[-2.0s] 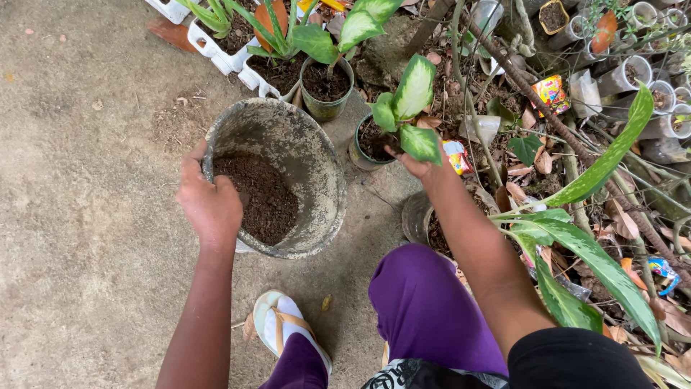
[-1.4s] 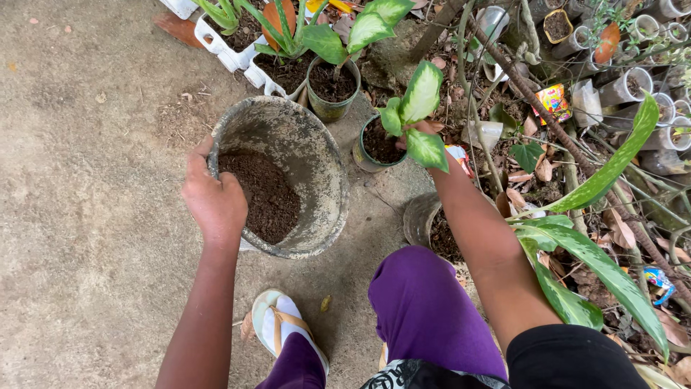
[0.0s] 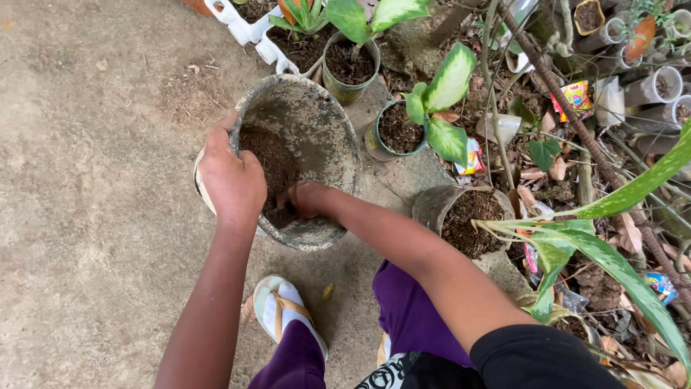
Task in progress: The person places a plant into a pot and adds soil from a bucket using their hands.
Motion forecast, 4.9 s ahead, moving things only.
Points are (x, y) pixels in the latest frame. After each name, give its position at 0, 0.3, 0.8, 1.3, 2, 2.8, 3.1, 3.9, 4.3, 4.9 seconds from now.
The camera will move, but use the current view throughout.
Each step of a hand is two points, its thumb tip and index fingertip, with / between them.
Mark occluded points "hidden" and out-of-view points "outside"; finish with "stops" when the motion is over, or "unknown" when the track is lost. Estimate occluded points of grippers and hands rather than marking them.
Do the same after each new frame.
weathered gray bucket: (294, 162) (294, 160) (281, 160) (203, 174) (214, 179) stops
gray pot with long-leaved plant: (464, 220) (464, 220) (464, 220) (464, 220) (510, 244) (518, 281) (520, 288) (496, 275) (488, 264) (494, 257)
left hand: (237, 156)/(231, 114) (229, 153)/(222, 112) (216, 156)/(209, 118) (128, 166)/(111, 143) (425, 224)/(413, 207) (435, 235)/(439, 224) (442, 244)/(448, 231) (426, 257)/(428, 234) (429, 242)/(434, 216) (366, 165)/(357, 151)
right hand: (295, 218)/(289, 198) (295, 203)/(285, 197) (396, 145)/(395, 130) (392, 185)/(388, 171) (499, 230)/(481, 223) (483, 293)/(479, 287) (500, 297)/(496, 287) (524, 345)/(509, 324) (500, 325)/(493, 313) (435, 182)/(431, 173)

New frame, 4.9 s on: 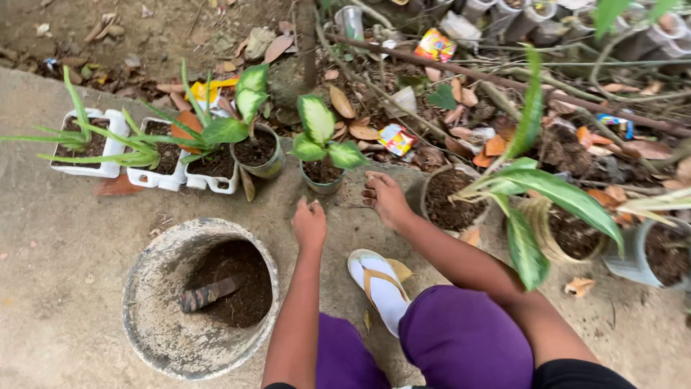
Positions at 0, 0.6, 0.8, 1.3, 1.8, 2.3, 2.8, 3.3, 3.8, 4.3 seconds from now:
weathered gray bucket: (202, 297) (202, 297) (202, 297) (202, 297) (202, 297) (202, 297) (230, 278) (247, 261) (257, 254) (256, 254)
teal can with small leafy plant: (322, 173) (343, 176) (358, 188) (370, 186) (351, 183) (340, 182) stops
olive-green can with leafy plant: (259, 152) (259, 152) (259, 152) (265, 156) (288, 172) stops
left hand: (317, 201)/(305, 196) (332, 195)/(321, 184) (319, 195)/(316, 192) (264, 173)/(250, 173) (287, 187)/(279, 179) (296, 203)/(272, 192) (169, 326)/(145, 322) (193, 303)/(167, 293) (213, 281)/(187, 269) (202, 292)/(181, 281)
right hand: (369, 176)/(364, 172) (354, 172)/(352, 162) (376, 182)/(376, 179) (392, 180)/(383, 164) (368, 174)/(364, 167) (355, 205)/(360, 202) (255, 284)/(253, 270) (270, 305)/(269, 271) (269, 306)/(251, 291) (293, 298)/(274, 294)

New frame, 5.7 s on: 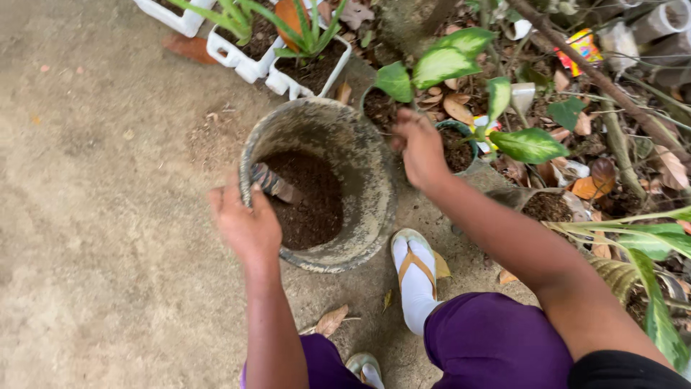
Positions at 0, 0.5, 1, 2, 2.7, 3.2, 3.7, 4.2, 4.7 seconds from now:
weathered gray bucket: (317, 184) (331, 188) (324, 186) (324, 185) (323, 185) (252, 170) (140, 140) (132, 120) (130, 109)
left hand: (254, 190)/(235, 166) (274, 190)/(257, 164) (257, 197)/(241, 167) (259, 192)/(241, 164) (256, 193)/(238, 166) (181, 203)/(158, 191) (98, 215)/(67, 219) (115, 195)/(76, 197) (96, 181)/(73, 175)
right hand: (397, 124)/(396, 110) (310, 191)/(305, 168) (313, 248)/(305, 227) (398, 112)/(399, 102) (404, 99)/(407, 98) (318, 156)/(306, 139) (284, 65)/(286, 51) outside (334, 29)/(333, 14)

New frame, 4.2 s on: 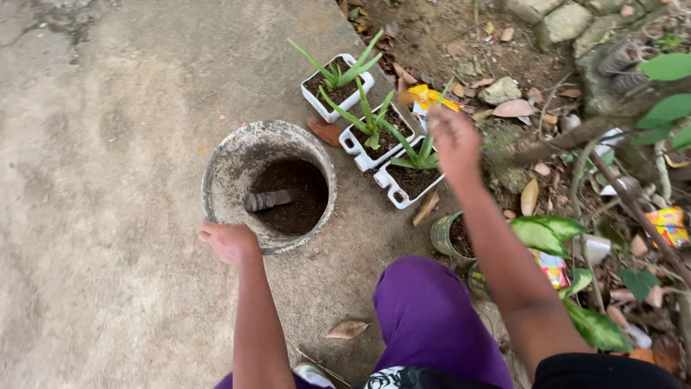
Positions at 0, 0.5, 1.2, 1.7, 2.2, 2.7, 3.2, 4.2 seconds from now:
weathered gray bucket: (269, 188) (268, 176) (228, 164) (238, 163) (238, 163) (257, 159) (299, 177) (254, 161)
white jug planter with aloe: (412, 173) (412, 173) (410, 180) (410, 191) (415, 188) (409, 185) stops
left hand: (229, 232)/(204, 225) (219, 214)/(206, 205) (172, 205)/(167, 201) (361, 183)/(348, 161) (353, 190)/(356, 177) (220, 202)/(203, 188) (259, 217)/(242, 189) (222, 222)/(185, 198)
right hand: (434, 123)/(431, 112) (448, 181)/(449, 165) (403, 210)/(405, 198) (397, 220)/(403, 216) (389, 215)/(397, 206) (286, 182)/(282, 170) (293, 213)/(306, 178) (375, 186)/(369, 176)

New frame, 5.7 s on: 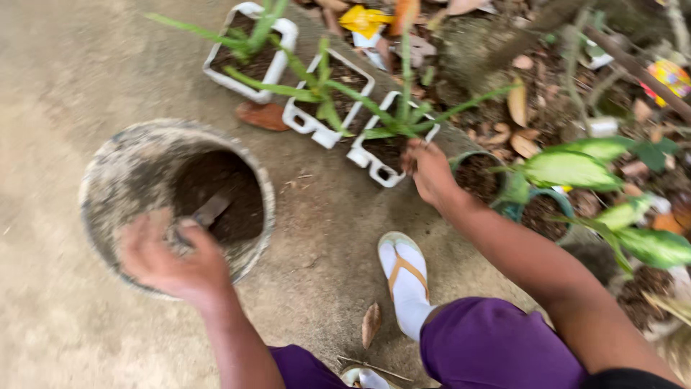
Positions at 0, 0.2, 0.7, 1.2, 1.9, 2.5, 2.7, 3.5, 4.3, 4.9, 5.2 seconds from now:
weathered gray bucket: (176, 207) (188, 203) (246, 184) (245, 184) (231, 182) (206, 197) (207, 196) (221, 188) (235, 183) (239, 177) (232, 177)
left hand: (173, 219)/(157, 211) (150, 259)/(88, 260) (200, 250)/(158, 228) (213, 242)/(168, 218) (185, 246)/(140, 233) (170, 272)/(121, 263) (168, 269)/(122, 260) (176, 261)/(135, 248) (201, 256)/(148, 240) (202, 242)/(153, 226) (191, 246)/(144, 229)
right hand: (409, 146)/(408, 137) (342, 165)/(335, 160) (261, 166)/(232, 149) (268, 211)/(270, 173) (250, 203)/(242, 193) (340, 36)/(337, 22) (348, 63)/(340, 54) (351, 78)/(331, 78) (251, 184)/(230, 159) (258, 235)/(259, 213) (272, 232)/(261, 223)

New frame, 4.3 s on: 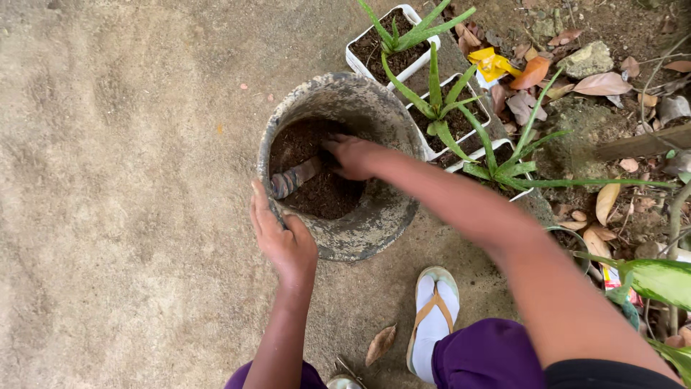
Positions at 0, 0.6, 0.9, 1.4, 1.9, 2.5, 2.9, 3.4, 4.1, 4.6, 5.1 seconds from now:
weathered gray bucket: (341, 166) (345, 162) (334, 158) (302, 154) (298, 150) (314, 148) (330, 143) (352, 141) (321, 158) (292, 171) (295, 171)
left hand: (280, 217)/(252, 184) (286, 205)/(258, 173) (271, 204)/(244, 170) (234, 194)/(206, 165) (223, 177)/(203, 144) (241, 178)/(220, 146) (258, 168)/(238, 127) (287, 163)/(271, 123) (251, 197)/(227, 164) (234, 220)/(205, 198) (235, 221)/(206, 198)
right hand: (334, 170)/(325, 139) (315, 217)/(320, 197) (328, 220)/(319, 207) (364, 52)/(353, 42) (409, 18)/(406, 4) (393, 37)/(387, 30) (402, 30)/(400, 14) (342, 177)/(348, 149) (317, 218)/(307, 210) (368, 58)/(361, 42) (317, 146)/(326, 142)

